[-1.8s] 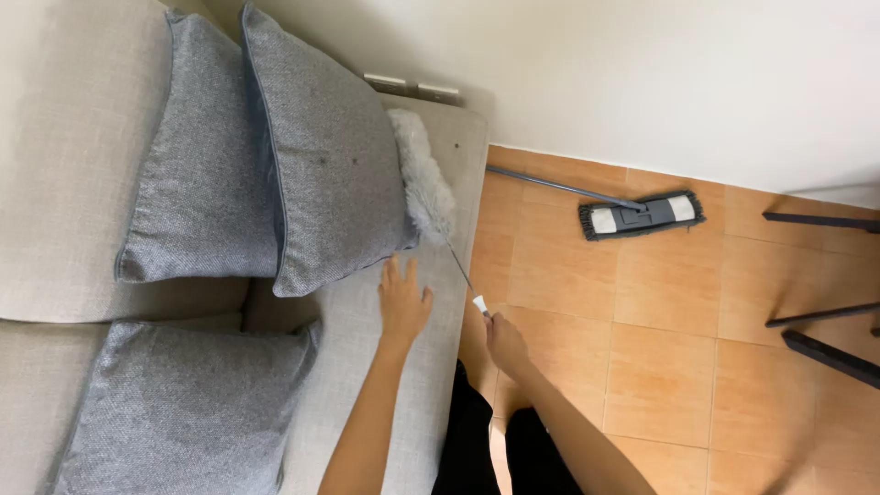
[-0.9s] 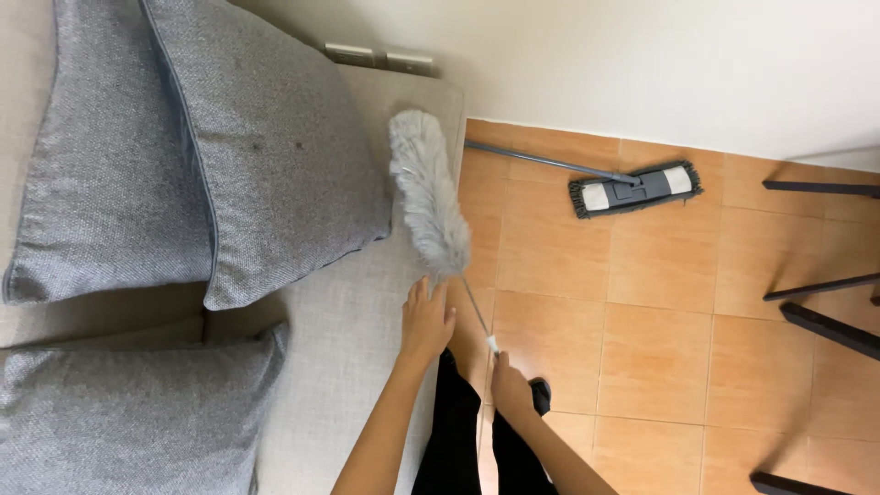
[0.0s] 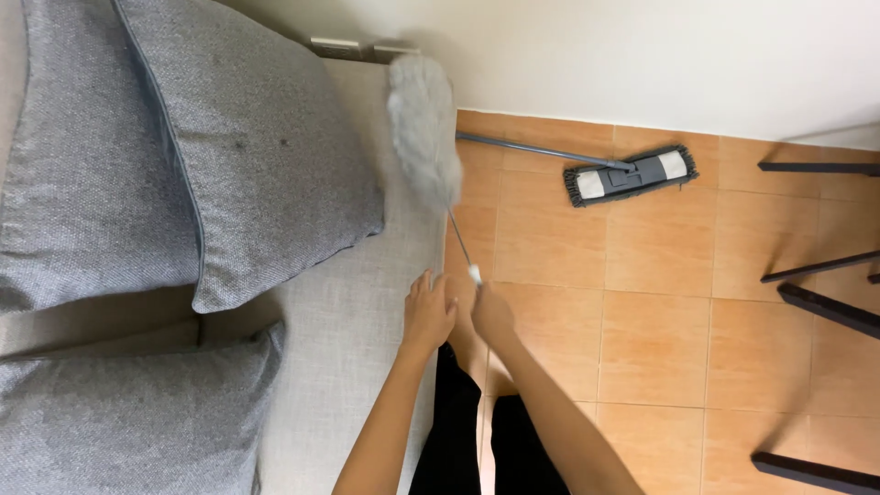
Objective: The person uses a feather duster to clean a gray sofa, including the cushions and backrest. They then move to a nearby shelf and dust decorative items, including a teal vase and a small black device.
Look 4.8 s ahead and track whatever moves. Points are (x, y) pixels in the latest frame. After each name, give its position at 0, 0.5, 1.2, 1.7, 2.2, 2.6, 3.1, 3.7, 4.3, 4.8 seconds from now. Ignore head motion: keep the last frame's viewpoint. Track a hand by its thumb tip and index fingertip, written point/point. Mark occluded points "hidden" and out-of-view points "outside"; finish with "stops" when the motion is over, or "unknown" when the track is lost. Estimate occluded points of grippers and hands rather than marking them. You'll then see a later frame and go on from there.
gray feather duster: (425, 140) (436, 159) (430, 235) (401, 182) (392, 289) (328, 297) (316, 258) (535, 237) (412, 155) (406, 149)
left hand: (455, 302)/(443, 274) (456, 322)/(445, 299) (514, 348)/(505, 322) (484, 385)/(470, 362) (439, 431)/(428, 406) (375, 480)/(364, 455) (338, 493)/(326, 470) (448, 420)/(434, 393) (496, 335)/(483, 318) (446, 332)/(436, 311)
right hand: (478, 292)/(482, 294) (509, 313)/(512, 308) (537, 367)/(539, 364) (480, 308)/(482, 309) (472, 450)/(474, 449) (420, 457)/(422, 458) (385, 362)/(390, 360) (596, 367)/(603, 372) (515, 262)/(517, 266) (495, 243)/(499, 243)

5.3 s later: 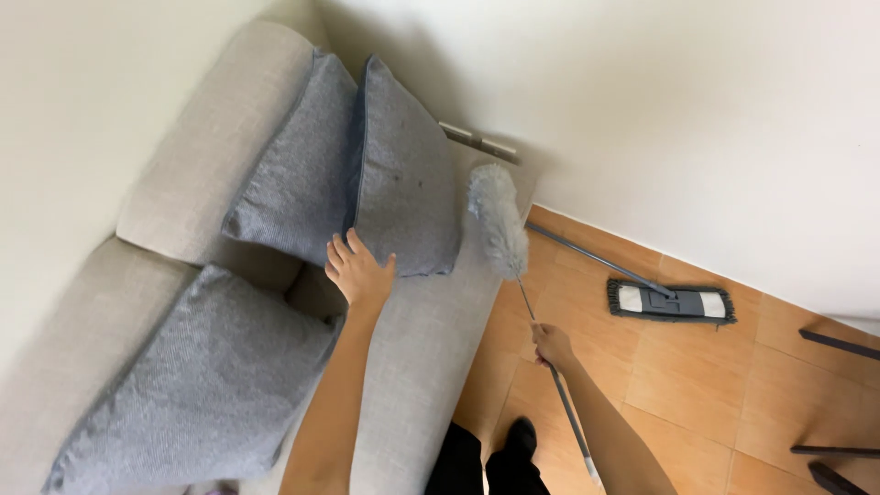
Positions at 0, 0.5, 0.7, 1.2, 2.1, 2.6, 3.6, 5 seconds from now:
gray feather duster: (500, 226) (497, 212) (442, 209) (516, 225) (564, 242) (516, 231) (587, 311) (476, 235)
gray cushion with dark back: (403, 182) (395, 227) (353, 295) (342, 278) stops
left hand: (391, 257)/(348, 230) (351, 239)/(338, 215) (311, 300)/(276, 256) (382, 357)/(379, 295) (384, 358)/(379, 293) (385, 358)/(381, 294) (402, 363)/(394, 306) (493, 373)/(462, 334)
right hand: (533, 321)/(535, 341) (521, 311)/(525, 327) (482, 314)/(486, 328) (537, 333)/(540, 333) (536, 319)/(537, 327) (540, 346)/(544, 348) (585, 366)/(588, 376) (556, 315)/(561, 321)

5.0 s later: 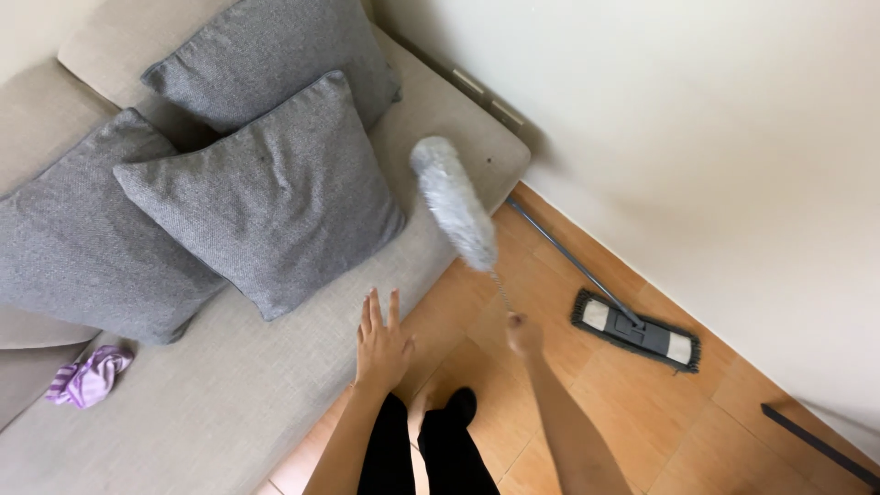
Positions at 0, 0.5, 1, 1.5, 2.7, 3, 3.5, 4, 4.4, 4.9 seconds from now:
gray feather duster: (458, 209) (459, 147) (477, 172) (436, 130) (448, 168) (503, 195) (505, 185) (376, 239) (335, 306) (358, 264)
gray cushion with dark back: (275, 193) (275, 193) (275, 193) (275, 193) (302, 185) (326, 216) (350, 251) (145, 343) (109, 345) (125, 367)
left hand: (413, 339)/(393, 290) (425, 341)/(406, 293) (394, 254)/(381, 207) (365, 247)/(375, 187) (312, 186)/(257, 141) (328, 228)/(288, 213) (357, 293)/(347, 281) (160, 355)/(128, 348) (120, 363)/(54, 332) (254, 343)/(244, 299)
right hand: (510, 312)/(514, 320) (483, 286)/(485, 300) (510, 289)/(511, 298) (459, 255)/(460, 265) (481, 279)/(484, 289) (524, 302)/(526, 314) (527, 281)/(530, 293) (440, 348)/(445, 352) (422, 394)/(432, 399) (463, 337)/(474, 343)

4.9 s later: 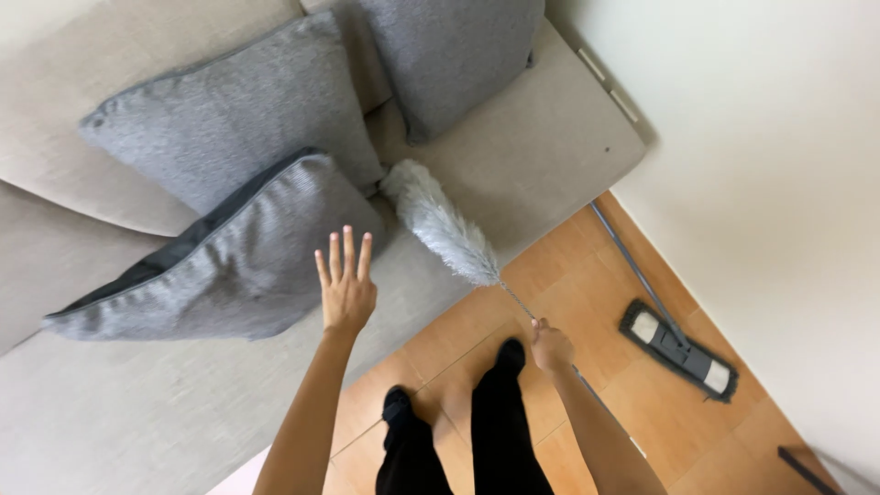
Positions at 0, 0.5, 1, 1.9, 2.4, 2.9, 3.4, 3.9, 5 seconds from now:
gray feather duster: (444, 228) (637, 171) (485, 187) (462, 240) (341, 380) (223, 446) (224, 426) (188, 357) (183, 382)
left hand: (361, 279)/(365, 236) (458, 269)/(467, 222) (450, 292)/(445, 244) (379, 322)/(350, 274) (297, 405)/(277, 355) (331, 485)/(310, 435) outside/(260, 461) outside (151, 492)/(122, 448)
right hand: (535, 321)/(540, 329) (629, 263)/(629, 273) (549, 278)/(556, 284) (552, 255)/(569, 254) (445, 382)/(469, 387) outside outside (279, 457)/(284, 452) (289, 468)/(302, 469)

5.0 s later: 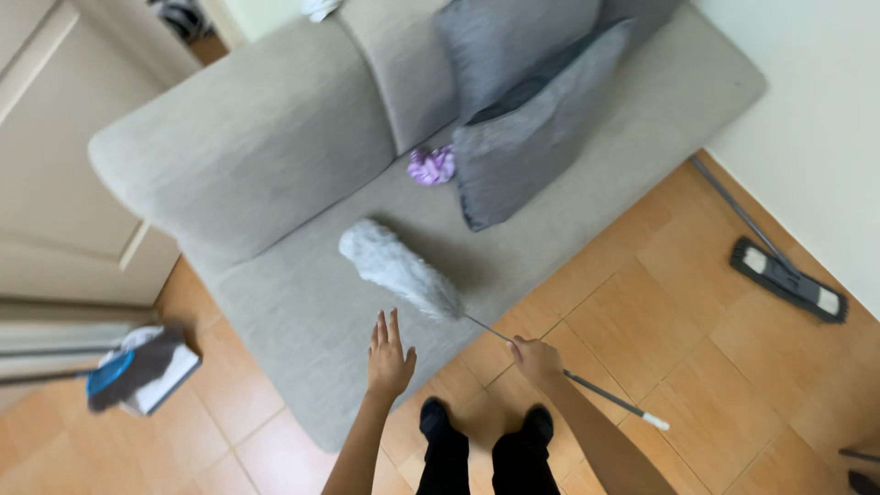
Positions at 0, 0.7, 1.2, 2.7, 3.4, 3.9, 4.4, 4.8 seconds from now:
gray feather duster: (406, 274) (671, 250) (608, 223) (666, 97) (673, 63) (660, 96) (615, 160) (595, 193)
left hand: (411, 350)/(391, 309) (609, 313)/(607, 264) (680, 276)/(681, 227) (676, 150)/(655, 118) (671, 166)/(640, 150) (652, 219)/(620, 193) (622, 274)/(590, 249) (662, 275)/(632, 247)
right hand: (509, 341)/(517, 345) (721, 350)/(726, 363) (694, 326)/(697, 340) (716, 186)/(717, 201) (736, 142)/(730, 154) (674, 198)/(672, 215) (708, 237)/(703, 242) (693, 270)/(693, 274)

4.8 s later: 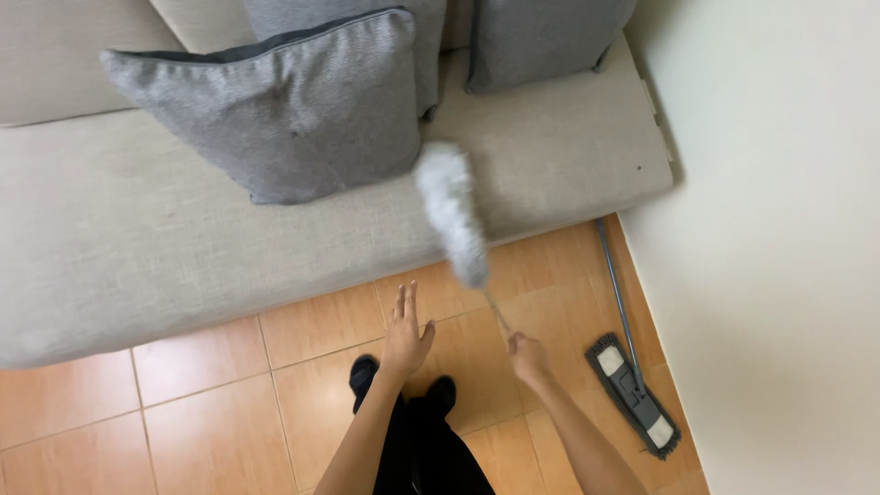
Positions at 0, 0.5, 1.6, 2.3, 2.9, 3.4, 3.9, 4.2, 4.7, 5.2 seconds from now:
gray feather duster: (454, 220) (312, 260) (45, 346) (92, 386) (178, 183) outside outside outside outside outside
left hand: (432, 323)/(410, 282) (325, 349)/(291, 311) (83, 369)/(36, 347) (55, 392)/(8, 372) (71, 350)/(17, 327) (30, 242)/outside outside outside outside (36, 101)/outside
right hand: (510, 336)/(513, 341) (407, 338)/(413, 343) (197, 323)/(223, 324) (214, 326)/(232, 321) (285, 243)/(297, 249) (179, 133)/(207, 155) (103, 131)/(138, 144) (102, 134)/(121, 138) (180, 114)/(205, 134) (184, 72)/(224, 91)

